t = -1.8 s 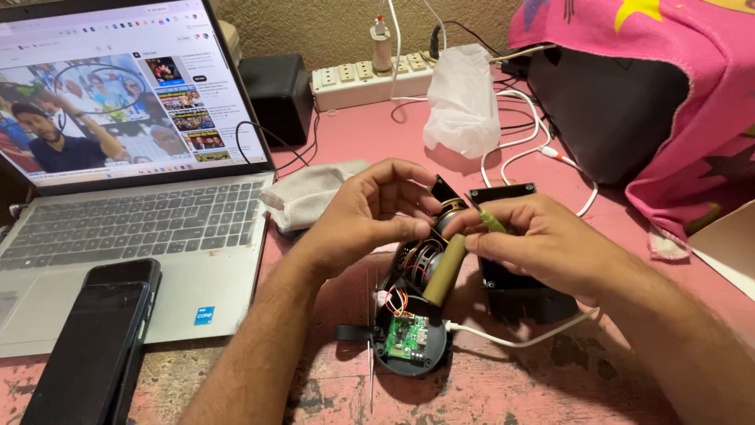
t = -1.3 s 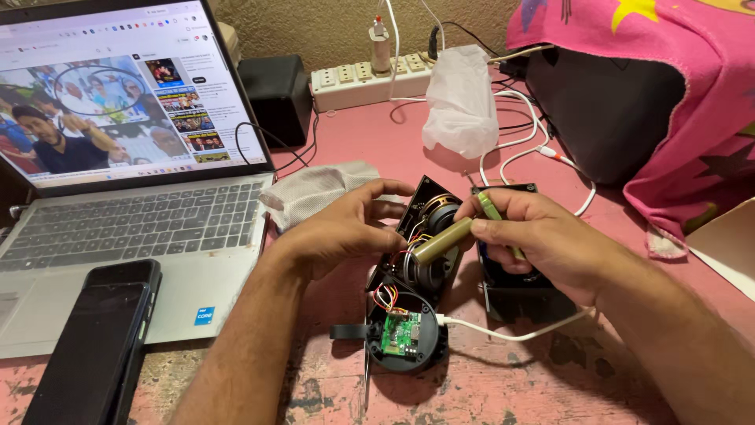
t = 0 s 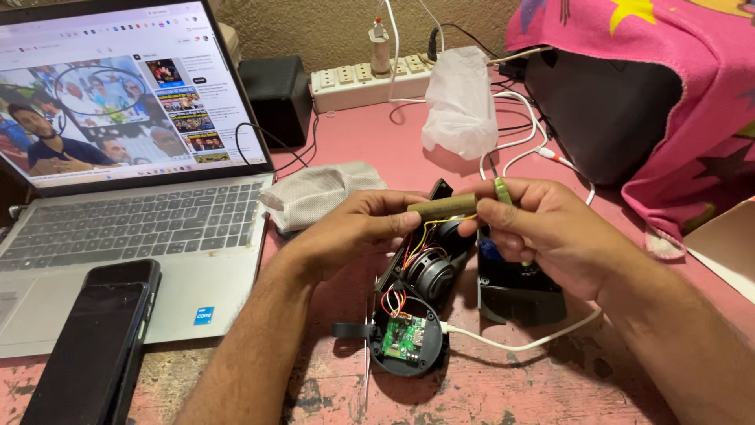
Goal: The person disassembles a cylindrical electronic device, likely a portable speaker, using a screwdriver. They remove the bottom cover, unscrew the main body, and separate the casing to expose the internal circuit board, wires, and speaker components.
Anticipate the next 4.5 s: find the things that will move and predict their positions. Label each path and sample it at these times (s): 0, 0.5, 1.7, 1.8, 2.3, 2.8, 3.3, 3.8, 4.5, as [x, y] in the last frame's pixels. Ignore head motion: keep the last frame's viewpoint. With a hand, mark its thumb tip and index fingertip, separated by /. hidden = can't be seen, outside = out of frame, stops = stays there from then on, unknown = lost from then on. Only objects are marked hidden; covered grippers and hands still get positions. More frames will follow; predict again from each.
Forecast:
olive cylindrical battery: [442, 208] [441, 216] [454, 229] [458, 231] [454, 229] [458, 241] [462, 243] [447, 211] [444, 210]
small green screwdriver: [501, 191] [498, 202] [497, 211] [501, 211] [503, 218] [493, 222] [492, 225] [510, 199] [511, 205]
left hand: [419, 219]/[438, 208] [417, 223]/[433, 195] [448, 250]/[433, 211] [449, 252]/[436, 220] [447, 246]/[425, 233] [460, 255]/[452, 233] [460, 258]/[455, 235] [442, 230]/[446, 197] [441, 235]/[448, 204]
right hand: [486, 202]/[458, 199] [463, 225]/[445, 207] [466, 246]/[454, 222] [471, 247]/[457, 225] [474, 244]/[455, 216] [468, 250]/[459, 220] [469, 253]/[459, 224] [484, 211]/[468, 201] [474, 224]/[463, 192]

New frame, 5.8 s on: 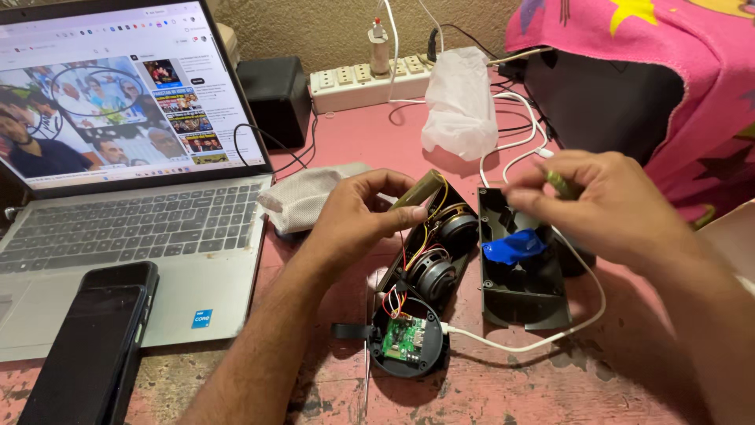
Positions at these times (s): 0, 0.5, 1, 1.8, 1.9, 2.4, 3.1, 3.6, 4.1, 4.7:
olive cylindrical battery: [418, 192] [405, 192] [406, 192] [394, 196] [395, 205] [368, 198] [378, 203] [382, 203] stops
small green screwdriver: [558, 182] [534, 222] [583, 174] [558, 188] [558, 190] [574, 189] [532, 198] [489, 229] [533, 179] [469, 224]
blue battery wrapper: [513, 247] [509, 252] [541, 195] [545, 192] [546, 194] [551, 202] stops
hollow black casing half: [521, 259] [521, 259] [521, 259] [521, 259] [521, 259] [515, 273] [499, 302] [494, 307] stops
black speaker body with circuit board: [422, 277] [422, 277] [422, 277] [422, 277] [426, 275] [402, 271] [404, 279] stops
round speaker driver: [455, 229] [455, 229] [455, 229] [455, 229] [455, 229] [455, 229] [455, 229] [455, 229] [455, 229] [440, 237]
left hand: [423, 215]/[419, 196] [414, 214]/[412, 202] [415, 214]/[411, 204] [426, 209]/[413, 218] [436, 243]/[407, 229] [396, 239]/[382, 221] [411, 238]/[402, 208] [409, 239]/[402, 214] [401, 230]/[389, 220] [405, 234]/[406, 220]
right hand: [512, 204]/[511, 193] [519, 256]/[515, 232] [540, 198]/[538, 197] [534, 196]/[538, 176] [538, 198]/[537, 181] [554, 216]/[563, 218] [498, 221]/[501, 210] [465, 246]/[475, 241] [499, 196]/[494, 200] [446, 254]/[445, 210]

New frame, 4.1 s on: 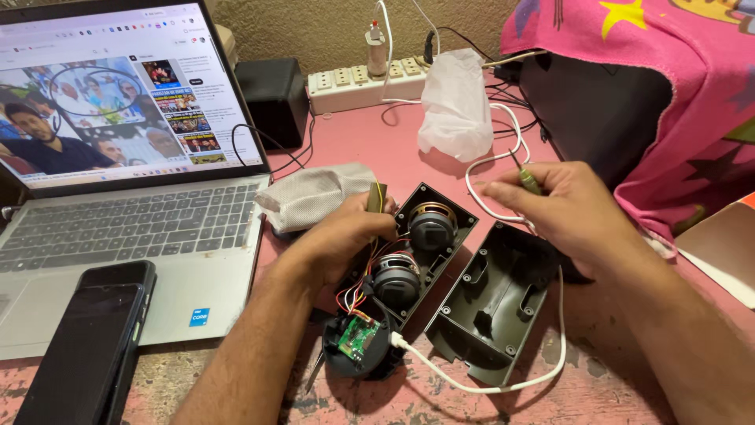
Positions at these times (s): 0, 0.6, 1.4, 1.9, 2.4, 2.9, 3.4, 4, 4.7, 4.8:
olive cylindrical battery: [376, 199] [382, 200] [385, 203] [385, 199] [382, 198] [344, 225] [357, 226] [359, 226] [372, 223] [374, 222]
small green screwdriver: [527, 181] [463, 226] [456, 231] [455, 233] [458, 241] [463, 241] [461, 264] [449, 267] [458, 229] [450, 230]
round speaker driver: [396, 281] [396, 281] [396, 281] [396, 281] [396, 281] [396, 281] [396, 281] [400, 282] [415, 262] [418, 262]
round speaker driver: [432, 227] [436, 238] [439, 239] [445, 237] [443, 235] [445, 238] [440, 232] stops
left hand: [396, 232]/[384, 221] [400, 236]/[401, 222] [406, 238]/[401, 224] [401, 225]/[399, 222] [402, 223]/[408, 219] [367, 290]/[354, 249] [374, 297]/[351, 249] [363, 288]/[374, 246] [378, 284]/[356, 248] [377, 274]/[354, 244]
right hand: [494, 198]/[489, 202] [440, 256]/[440, 212] [434, 263]/[437, 216] [441, 258]/[443, 210] [443, 257]/[438, 213] [437, 256]/[442, 215] [429, 275]/[419, 257] [417, 289]/[401, 247] [436, 246]/[422, 243] [438, 247]/[420, 242]

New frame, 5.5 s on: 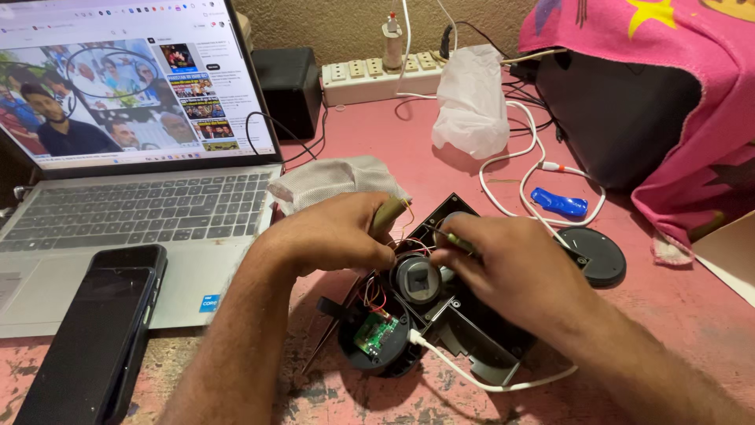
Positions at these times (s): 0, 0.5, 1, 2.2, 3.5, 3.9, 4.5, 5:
olive cylindrical battery: [386, 217] [387, 220] [384, 221] [372, 225] [389, 228] [390, 233] [412, 216] [435, 229]
small green screwdriver: [460, 242] [444, 268] [447, 282] [446, 279] [462, 276] [443, 300] [450, 307] [523, 194]
black speaker body with circuit board: [412, 284] [413, 286] [411, 285] [410, 282] [418, 287] [418, 288] [418, 288] [428, 288]
left hand: [385, 262]/[383, 240] [387, 271]/[390, 240] [393, 274]/[378, 242] [375, 285]/[388, 244] [388, 283]/[400, 239] [391, 268]/[398, 242] [415, 237]/[418, 219] [419, 245]/[434, 219]
right hand: [435, 258]/[441, 240] [424, 308]/[405, 255] [427, 305]/[427, 273] [419, 303]/[411, 278] [438, 293]/[424, 275] [439, 307]/[400, 287] [454, 320]/[414, 290] [487, 205]/[479, 207]

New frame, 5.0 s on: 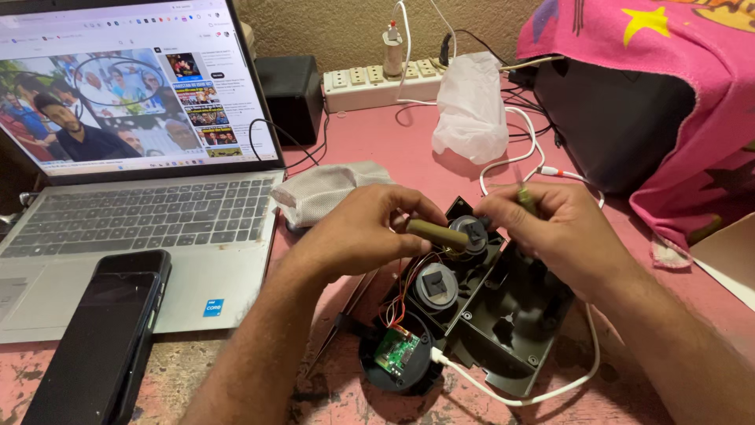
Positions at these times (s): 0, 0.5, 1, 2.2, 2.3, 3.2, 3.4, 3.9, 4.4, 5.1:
olive cylindrical battery: [438, 234] [448, 234] [456, 244] [475, 249] [476, 251] [456, 255] [459, 258] [460, 263] [460, 263] [446, 246]
small green screwdriver: [525, 199] [493, 232] [502, 233] [533, 224] [532, 226] [507, 240] [505, 242] [489, 247] [492, 245] [479, 272]
left hand: [422, 250]/[437, 224] [440, 247]/[441, 221] [415, 304]/[412, 250] [405, 300]/[429, 242] [403, 296]/[421, 241] [406, 301]/[423, 271] [406, 300]/[424, 268] [399, 293]/[418, 242] [401, 293]/[422, 243] [399, 297]/[423, 235]
right hand: [489, 211]/[481, 212] [460, 262]/[461, 233] [462, 268]/[470, 251] [491, 269]/[499, 264] [486, 271]/[497, 264] [466, 281]/[480, 267] [468, 286]/[478, 264] [469, 270]/[438, 231] [465, 265]/[447, 225] [450, 291]/[441, 272]

